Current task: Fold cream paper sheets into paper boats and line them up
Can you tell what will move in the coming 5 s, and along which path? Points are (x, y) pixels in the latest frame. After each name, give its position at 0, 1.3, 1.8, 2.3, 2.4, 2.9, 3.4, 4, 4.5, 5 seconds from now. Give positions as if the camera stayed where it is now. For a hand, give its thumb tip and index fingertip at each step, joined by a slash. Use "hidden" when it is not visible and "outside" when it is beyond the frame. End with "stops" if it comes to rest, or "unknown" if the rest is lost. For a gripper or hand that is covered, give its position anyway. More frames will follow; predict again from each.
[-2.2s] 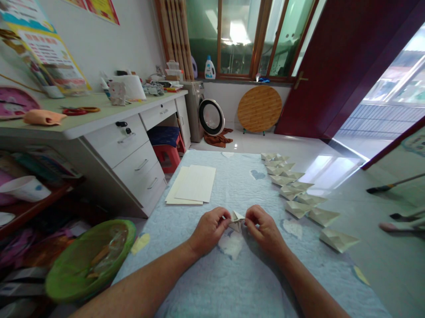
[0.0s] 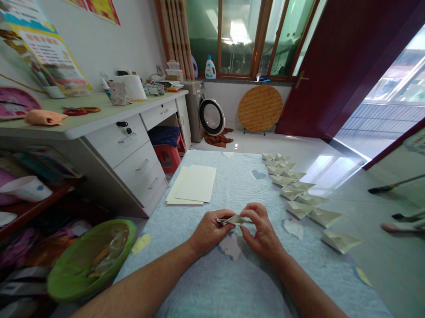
cream paper boat: (235, 220) (233, 222) (235, 224) (236, 223) (237, 220) (239, 211) (242, 219) (240, 220) (240, 225) (243, 221)
left hand: (235, 226)/(240, 220) (237, 223)/(235, 226) (237, 222)/(236, 226) (231, 213)/(231, 216) (229, 211)/(229, 213) (231, 211)/(222, 211) (239, 229)/(236, 230) (235, 231)/(232, 235) stops
right hand: (245, 226)/(239, 219) (237, 224)/(240, 232) (235, 225)/(238, 234) (245, 221)/(246, 230) (247, 220)/(249, 228) (249, 214)/(251, 208) (236, 225)/(236, 228) (259, 210)/(259, 210) (251, 211)/(255, 228) (243, 223)/(244, 225)

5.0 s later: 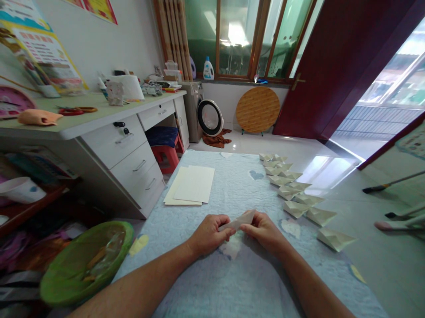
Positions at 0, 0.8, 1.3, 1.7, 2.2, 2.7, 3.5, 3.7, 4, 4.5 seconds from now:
cream paper boat: (240, 221) (244, 216) (236, 222) (235, 221) (230, 213) (230, 217) (235, 233) (235, 233) (235, 233) (235, 225)
left hand: (234, 231)/(229, 237) (232, 217)/(231, 228) (236, 224)/(236, 220) (238, 226)/(235, 215) (236, 215)/(236, 214) (235, 223)/(236, 221) (240, 221)/(239, 222) (239, 222)/(239, 219) (236, 227)/(238, 214) (233, 218)/(235, 209)
right hand: (241, 223)/(242, 225) (249, 211)/(250, 220) (238, 222)/(237, 221) (236, 226)/(236, 220) (233, 227)/(237, 213) (234, 225)/(235, 220) (238, 222)/(241, 228) (238, 222)/(241, 228) (238, 221)/(242, 228) (239, 222)/(235, 215)

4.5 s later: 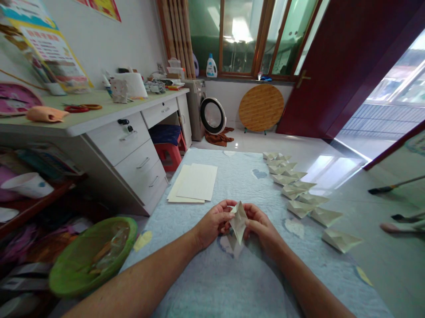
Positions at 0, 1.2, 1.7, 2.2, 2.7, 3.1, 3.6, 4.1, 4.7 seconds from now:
left hand: (236, 217)/(238, 207) (240, 221)/(240, 213) (242, 224)/(241, 215) (243, 227)/(240, 214) (241, 225)/(240, 215) (241, 223)/(240, 215) (239, 221)/(240, 215) (238, 220)/(238, 214) (240, 214)/(237, 219)
right hand: (242, 220)/(238, 213) (241, 222)/(241, 221) (237, 225)/(242, 224) (241, 224)/(243, 228) (239, 226)/(240, 230) (239, 227)/(241, 230) (242, 229)/(241, 230) (243, 223)/(239, 223) (244, 228)/(239, 225)

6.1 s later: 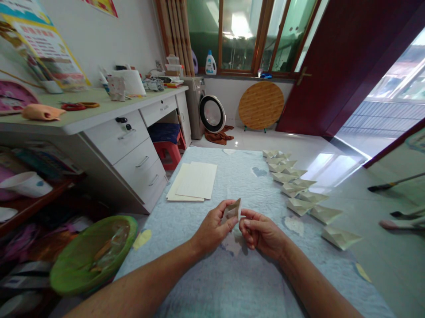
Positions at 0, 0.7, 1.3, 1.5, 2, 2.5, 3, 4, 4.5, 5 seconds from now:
cream paper boat: (232, 214) (232, 216) (238, 220) (237, 216) (236, 216) (242, 213) (248, 218) (308, 221) stops
left hand: (239, 219)/(238, 205) (238, 220)/(238, 209) (239, 227)/(238, 208) (235, 221)/(234, 205) (222, 219)/(231, 208) (228, 220)/(234, 220) (233, 222)/(240, 225) (235, 229)/(244, 222) (234, 229)/(243, 225) (234, 230)/(244, 227)
right hand: (243, 223)/(238, 215) (241, 218)/(240, 210) (249, 214)/(245, 213) (251, 210)/(248, 209) (255, 217)/(247, 210) (261, 217)/(248, 205) (259, 232)/(247, 224) (303, 230)/(296, 230) (304, 229)/(299, 231) (304, 229)/(300, 228)

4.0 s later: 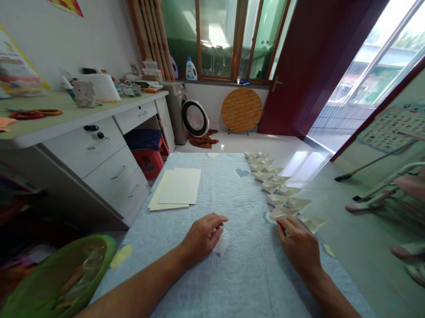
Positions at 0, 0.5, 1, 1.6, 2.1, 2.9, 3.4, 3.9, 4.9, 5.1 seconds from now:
left hand: (220, 230)/(229, 222) (219, 230)/(228, 225) (220, 231)/(228, 227) (219, 231)/(228, 229) (218, 229)/(225, 228) (214, 223)/(218, 224) (214, 223)/(218, 224) (210, 223)/(216, 223) (212, 227)/(219, 226) (214, 230)/(221, 227)
right hand: (280, 222)/(276, 223) (281, 221)/(279, 223) (282, 220)/(279, 221) (284, 223)/(281, 218) (245, 237)/(241, 238) (223, 205)/(222, 195) (226, 193)/(230, 183) unknown

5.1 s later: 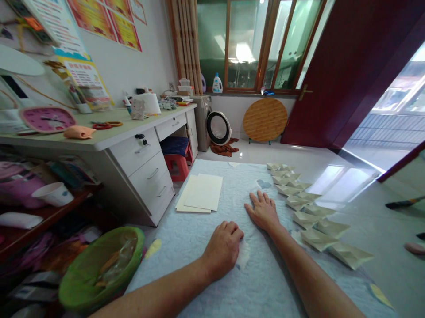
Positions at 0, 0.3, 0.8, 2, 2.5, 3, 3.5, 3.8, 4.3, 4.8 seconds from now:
cream paper sheet: (204, 192) (204, 192) (204, 192) (223, 207) (223, 207) (223, 207) (223, 207) (224, 207) (232, 202) (234, 199)
left hand: (236, 243)/(244, 241) (237, 244)/(245, 242) (223, 221)/(225, 222) (212, 204)/(227, 204) (211, 202)/(228, 202) (211, 202)/(227, 203) (213, 204)/(215, 210) (219, 216)/(218, 208) (215, 212)/(216, 212) (213, 210)/(213, 197)
right hand: (247, 204)/(251, 194) (248, 205)/(252, 195) (217, 211)/(212, 197) (230, 238)/(228, 215) (228, 234)/(227, 219) (231, 229)/(229, 222) (233, 223)/(230, 225) (235, 223)/(231, 221) (250, 213)/(250, 207) (258, 208)/(271, 197)

